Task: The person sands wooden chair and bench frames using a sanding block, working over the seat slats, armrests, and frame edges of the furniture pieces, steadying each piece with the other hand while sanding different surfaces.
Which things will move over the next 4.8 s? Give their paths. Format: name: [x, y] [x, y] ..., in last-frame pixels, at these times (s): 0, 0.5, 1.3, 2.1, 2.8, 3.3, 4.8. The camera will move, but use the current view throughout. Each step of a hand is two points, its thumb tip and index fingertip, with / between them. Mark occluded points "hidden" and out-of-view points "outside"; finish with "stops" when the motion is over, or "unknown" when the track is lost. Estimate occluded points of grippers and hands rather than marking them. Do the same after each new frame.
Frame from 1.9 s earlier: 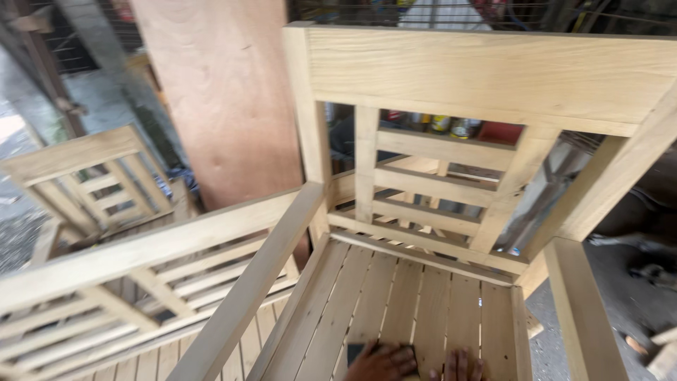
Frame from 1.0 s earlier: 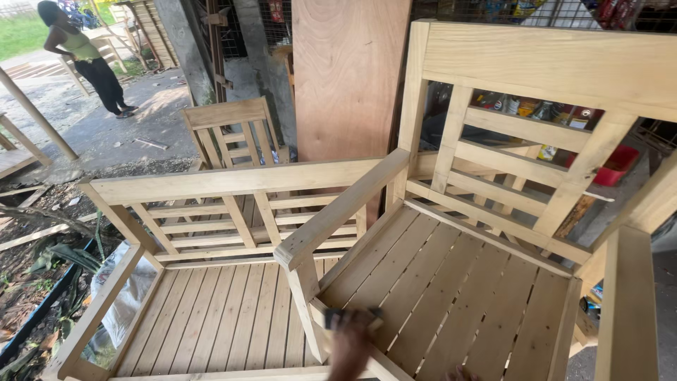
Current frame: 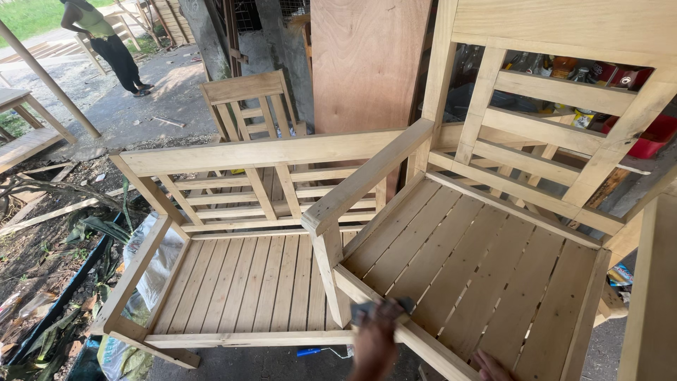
dark folded sandpaper sheet: [379, 311] [376, 324] [386, 314] [356, 289] [358, 287] [463, 366] [457, 378]
left hand: [394, 322]/[401, 303] [390, 336]/[392, 319] [388, 330]/[398, 305] [370, 296]/[377, 283] [372, 296]/[379, 286] outside/[478, 366] outside/[479, 374]
right hand: [456, 359]/[460, 330] outside/[469, 346] outside/[499, 356] outside/[504, 360] [513, 369]/[518, 354] [559, 362]/[576, 336] [495, 349]/[490, 346]

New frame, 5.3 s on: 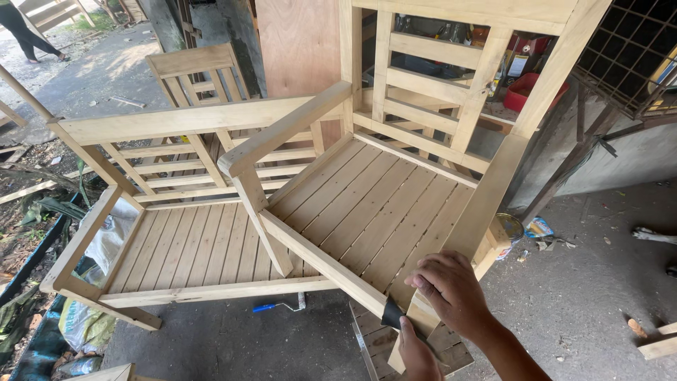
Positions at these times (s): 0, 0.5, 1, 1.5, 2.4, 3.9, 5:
dark folded sandpaper sheet: [396, 316] [396, 312] [441, 326] [445, 325] [410, 321] [410, 309] [421, 317]
left hand: [406, 318]/[422, 312] [398, 310]/[403, 310] [426, 306]/[434, 309] [417, 302]/[425, 304] [376, 292]/[379, 283] [377, 279]/[385, 276] [384, 295]/[391, 292]
right hand: [415, 278]/[414, 282] [416, 272]/[414, 276] [451, 279]/[470, 257] [444, 275]/[435, 272] [401, 265]/[402, 271] [394, 255]/[394, 259] [401, 256]/[400, 252]

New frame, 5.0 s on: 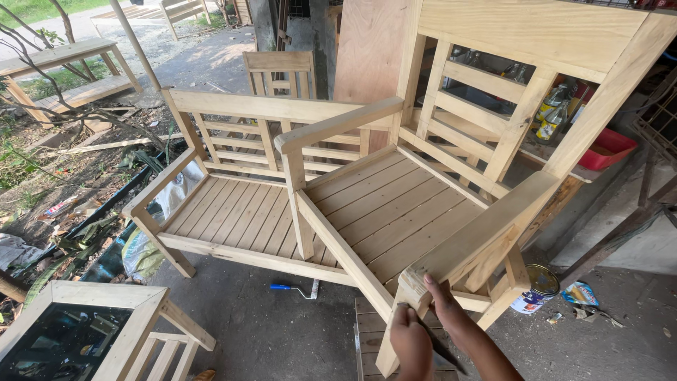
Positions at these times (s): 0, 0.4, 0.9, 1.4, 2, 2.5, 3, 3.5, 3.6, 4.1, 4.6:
dark folded sandpaper sheet: [436, 343] [435, 355] [424, 363] [408, 356] [420, 357] [409, 322] [382, 277] [390, 289] [390, 288] [384, 266] [387, 257]
left hand: [404, 311]/[412, 310] [397, 316]/[406, 314] [389, 325]/[400, 321] [388, 319]/[398, 316] [391, 322]/[399, 315] [384, 294]/[394, 300] [404, 281]/[393, 271] [404, 298]/[409, 266] [410, 300]/[415, 266] [407, 289]/[410, 259] [407, 282]/[410, 253]
right hand: [429, 276]/[430, 275] [429, 285]/[424, 286] [431, 292]/[435, 290] [423, 316]/[424, 301] [419, 319]/[427, 294] [420, 306]/[417, 295] [435, 279]/[427, 272] [425, 275]/[414, 278] [426, 275]/[411, 275] [425, 271]/[418, 274] [426, 267]/[421, 267]

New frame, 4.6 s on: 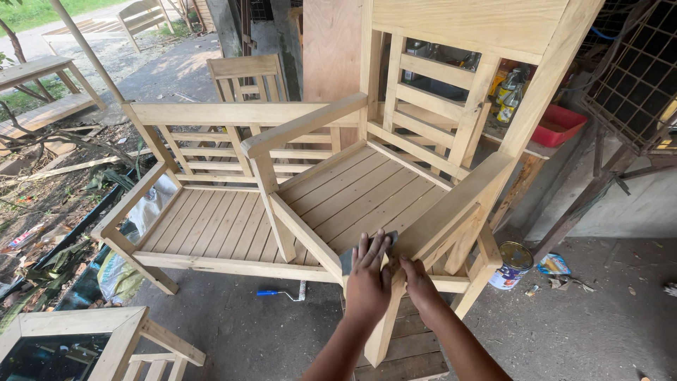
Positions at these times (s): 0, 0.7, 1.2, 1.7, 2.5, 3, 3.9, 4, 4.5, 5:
dark folded sandpaper sheet: [366, 253] [357, 279] [378, 269] [367, 255] [411, 289] [428, 270] [397, 270] [393, 283] [401, 284] [402, 271]
left hand: [387, 275]/[388, 246] [375, 295]/[369, 270] [395, 278]/[397, 253] [354, 241]/[377, 238] [397, 276]/[404, 263] [435, 283]/[433, 257] [427, 287]/[432, 272] [426, 292]/[433, 275] [436, 293]/[440, 275] [450, 278]/[453, 266]
right hand: [405, 259]/[402, 259] [409, 253]/[414, 257] [414, 258]/[411, 261] [424, 263]/[442, 263] [430, 278]/[435, 269] [460, 269]/[476, 257] [454, 275]/[470, 265] [455, 274]/[470, 263] [463, 271]/[475, 260] [469, 272]/[476, 262]

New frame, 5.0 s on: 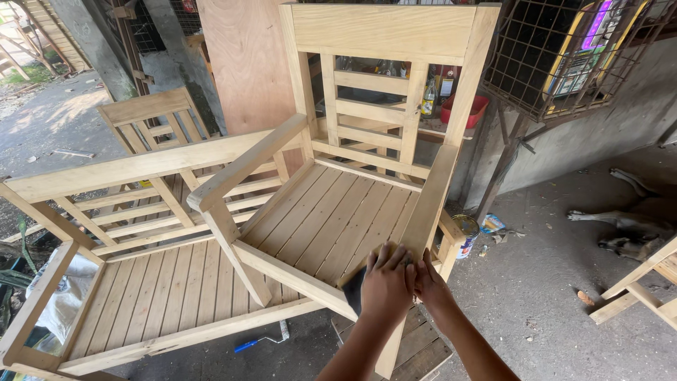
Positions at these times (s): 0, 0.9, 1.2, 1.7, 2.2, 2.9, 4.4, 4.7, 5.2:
dark folded sandpaper sheet: [365, 282] [366, 287] [360, 271] [394, 249] [384, 261] [370, 279] [341, 270] [377, 219] [378, 231]
left hand: [410, 274]/[408, 262] [399, 280]/[405, 271] [402, 255]/[408, 248] [418, 236]/[419, 233] [382, 264]/[386, 264] [407, 285]/[412, 273] [384, 270]/[384, 264] [417, 208]/[415, 206] [417, 223]/[418, 222]
right hand: [422, 260]/[424, 249] [421, 264]/[428, 252] [423, 262]/[421, 251] [428, 260]/[425, 252] [430, 256]/[432, 246] [422, 263]/[399, 274] [415, 257]/[394, 219] [430, 249]/[424, 212] [430, 248]/[421, 215]

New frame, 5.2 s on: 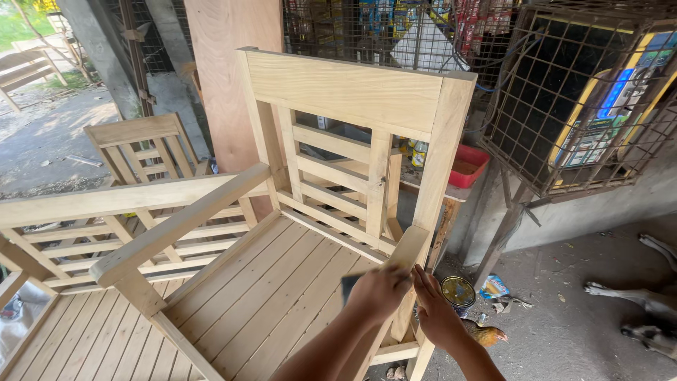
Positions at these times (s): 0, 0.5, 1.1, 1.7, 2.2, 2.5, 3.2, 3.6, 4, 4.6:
dark folded sandpaper sheet: [362, 286] [339, 316] [331, 288] [327, 277] outside [308, 299] [304, 320] [275, 369] [329, 288] [305, 326]
left hand: [405, 284]/[408, 280] [388, 302]/[388, 298] [375, 276]/[372, 267] [367, 264]/[364, 256] outside/[247, 361] [345, 280]/[335, 263] [335, 318]/[339, 288] [314, 357]/[315, 329] [356, 305]/[354, 279] [336, 330]/[337, 306]
right hand: [423, 309]/[415, 270] [427, 281]/[423, 241] [405, 267]/[379, 240] [402, 265]/[371, 246] [386, 271]/[364, 241] [385, 279]/[359, 250] [378, 289]/[355, 256] [390, 266]/[359, 242] [397, 262]/[363, 243] [396, 269]/[361, 244]

